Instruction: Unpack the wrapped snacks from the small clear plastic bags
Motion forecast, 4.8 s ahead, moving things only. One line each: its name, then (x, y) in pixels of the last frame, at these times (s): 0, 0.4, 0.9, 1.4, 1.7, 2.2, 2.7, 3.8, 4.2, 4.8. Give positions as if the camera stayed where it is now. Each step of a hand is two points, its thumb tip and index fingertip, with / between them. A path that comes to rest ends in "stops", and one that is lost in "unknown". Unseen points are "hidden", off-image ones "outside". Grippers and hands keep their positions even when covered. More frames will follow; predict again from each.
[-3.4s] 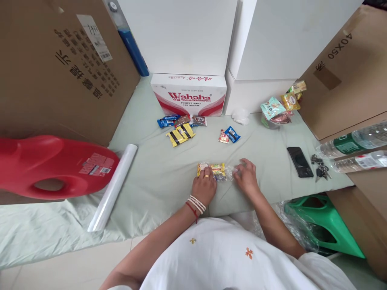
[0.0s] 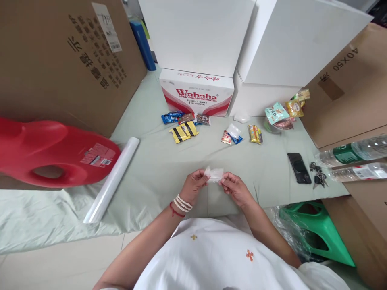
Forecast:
clear plastic wrap sheet: (214, 175) (213, 174) (204, 173) (205, 168) (207, 167) (200, 172) (201, 172) (212, 168) (208, 172) (214, 168)
left hand: (213, 176)/(209, 179) (199, 175)/(194, 179) (198, 174)/(197, 176) (196, 176)/(193, 169) (198, 173)/(198, 172) (189, 165)/(185, 170) (180, 166)/(177, 169) (196, 168)/(195, 173) (183, 158)/(187, 164) (196, 178)/(204, 168)
right hand: (220, 180)/(222, 183) (230, 176)/(232, 180) (203, 181)/(201, 183) (203, 179)/(206, 179) (204, 177)/(207, 178) (248, 162)/(252, 164) (216, 172)/(217, 173) (231, 166)/(231, 167) (231, 165)/(232, 167) (235, 165)/(234, 165)

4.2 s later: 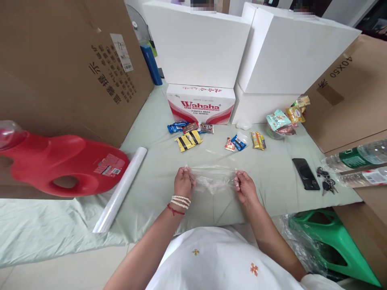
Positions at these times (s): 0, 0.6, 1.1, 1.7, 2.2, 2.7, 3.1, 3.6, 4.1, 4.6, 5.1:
brown and red snack packets: (199, 127) (199, 127) (199, 127) (196, 127) (188, 124) (193, 123) (213, 180) (211, 183) (217, 178) stops
clear plastic wrap sheet: (213, 179) (219, 174) (216, 176) (213, 175) (213, 175) (214, 175) (222, 185) (223, 186) (222, 187) (217, 185) (217, 173)
left hand: (188, 166)/(192, 171) (201, 185)/(209, 175) (204, 199)/(201, 176) (203, 198)/(202, 179) (203, 198)/(203, 178) (202, 197)/(201, 176) (202, 202)/(198, 180) (202, 202)/(198, 179) (199, 194)/(200, 180) (191, 193)/(193, 177) (193, 179)/(192, 184)
right hand: (236, 171)/(237, 173) (240, 171)/(238, 171) (232, 194)/(225, 184) (208, 132)/(204, 124) (195, 124)/(189, 120) (201, 124)/(196, 117) (218, 175)/(212, 173) (216, 188)/(206, 176) (219, 188)/(213, 169) (232, 206)/(228, 186) (238, 177)/(235, 179)

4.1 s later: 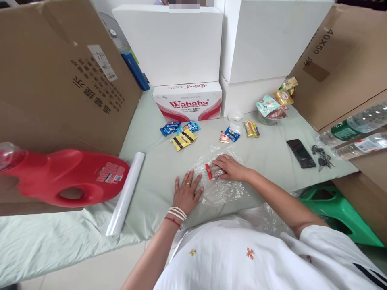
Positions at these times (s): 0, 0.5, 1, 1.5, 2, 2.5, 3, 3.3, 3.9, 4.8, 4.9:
clear plastic wrap sheet: (220, 177) (215, 176) (214, 166) (211, 164) (212, 161) (205, 166) (211, 168) (214, 168) (221, 167) (209, 166) (210, 166)
left hand: (200, 188)/(200, 175) (192, 187)/(191, 173) (191, 175)/(192, 179) (188, 170)/(191, 164) (210, 171)/(216, 164) (209, 173)/(218, 166) (183, 159)/(182, 157) (199, 169)/(197, 171) (215, 179)/(220, 165) (206, 166)/(208, 164) (209, 167)/(210, 165)
right hand: (218, 179)/(210, 163) (232, 194)/(226, 175) (234, 166)/(232, 169) (228, 160)/(231, 164) (214, 150)/(213, 142) (216, 168)/(209, 167) (220, 175)/(208, 175) (219, 175)/(209, 175) (233, 166)/(235, 161) (206, 175)/(210, 168) (211, 174)/(212, 167)

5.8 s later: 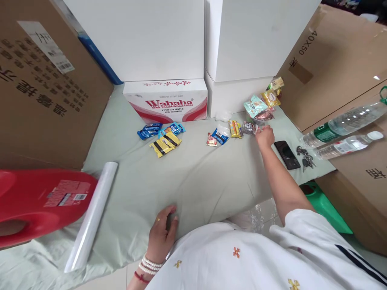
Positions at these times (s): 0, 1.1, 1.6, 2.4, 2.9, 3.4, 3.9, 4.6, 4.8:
clear plastic wrap sheet: (223, 128) (209, 186) (210, 184) (205, 186) (203, 189) (205, 184) (207, 189) (191, 183) (196, 184)
left hand: (175, 217)/(174, 208) (202, 187)/(201, 189) (201, 190)/(199, 189) (197, 199)/(203, 197) (196, 203)/(203, 199) (194, 187)/(192, 190) (181, 193)/(180, 196) (156, 183)/(163, 193) (195, 189)/(194, 193)
right hand: (257, 129)/(257, 129) (216, 186)/(212, 185) (220, 180)/(220, 179) (203, 186)/(206, 188) (202, 187)/(206, 190) (215, 185)/(216, 188) (240, 179)/(238, 180) (206, 177)/(207, 181) (198, 184)/(200, 183)

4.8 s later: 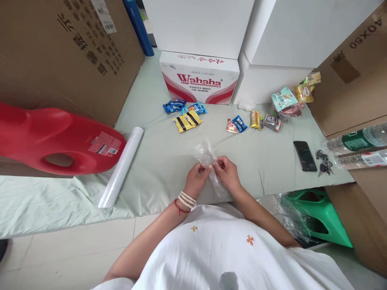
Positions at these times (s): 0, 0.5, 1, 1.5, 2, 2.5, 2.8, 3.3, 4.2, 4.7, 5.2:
yellow snack packets with black stripes: (187, 122) (187, 122) (187, 122) (187, 122) (187, 122) (187, 122) (187, 122) (185, 122) (193, 127) (208, 158) (210, 158)
left hand: (211, 166)/(208, 170) (198, 160)/(190, 156) (219, 179)/(219, 180) (227, 181)/(220, 178) (183, 165)/(182, 169) (193, 164)/(198, 157) (196, 166)/(198, 154) (199, 168)/(199, 155) (199, 168)/(198, 154) (194, 170)/(195, 154) (186, 173)/(189, 174)
right hand: (213, 163)/(214, 163) (222, 163)/(225, 164) (226, 159)/(228, 157) (224, 170)/(227, 160) (233, 166)/(237, 157) (232, 163)/(233, 154) (247, 164)/(247, 161) (192, 120)/(196, 115) (196, 132)/(195, 121) (210, 169)/(204, 149) (234, 171)/(228, 174)

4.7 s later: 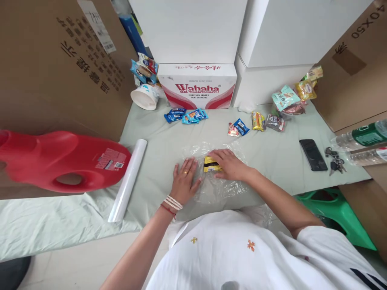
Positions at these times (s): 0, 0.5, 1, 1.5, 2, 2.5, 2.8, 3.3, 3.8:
clear plastic wrap sheet: (216, 171) (215, 164) (213, 158) (212, 158) (211, 165) (211, 165) (220, 161) (221, 161) (207, 163)
left hand: (199, 178)/(198, 162) (191, 182)/(194, 182) (188, 164)/(187, 168) (195, 162)/(181, 144) (185, 169)/(191, 169) (194, 170)/(191, 172) (212, 163)/(216, 163) (215, 168)/(218, 161) (205, 170)/(210, 164)
right hand: (215, 176)/(207, 156) (239, 177)/(234, 180) (221, 145)/(222, 145) (210, 144)/(209, 144) (222, 170)/(216, 171) (220, 169)/(213, 172) (220, 170)/(211, 173) (233, 158)/(234, 157) (212, 159)/(207, 159)

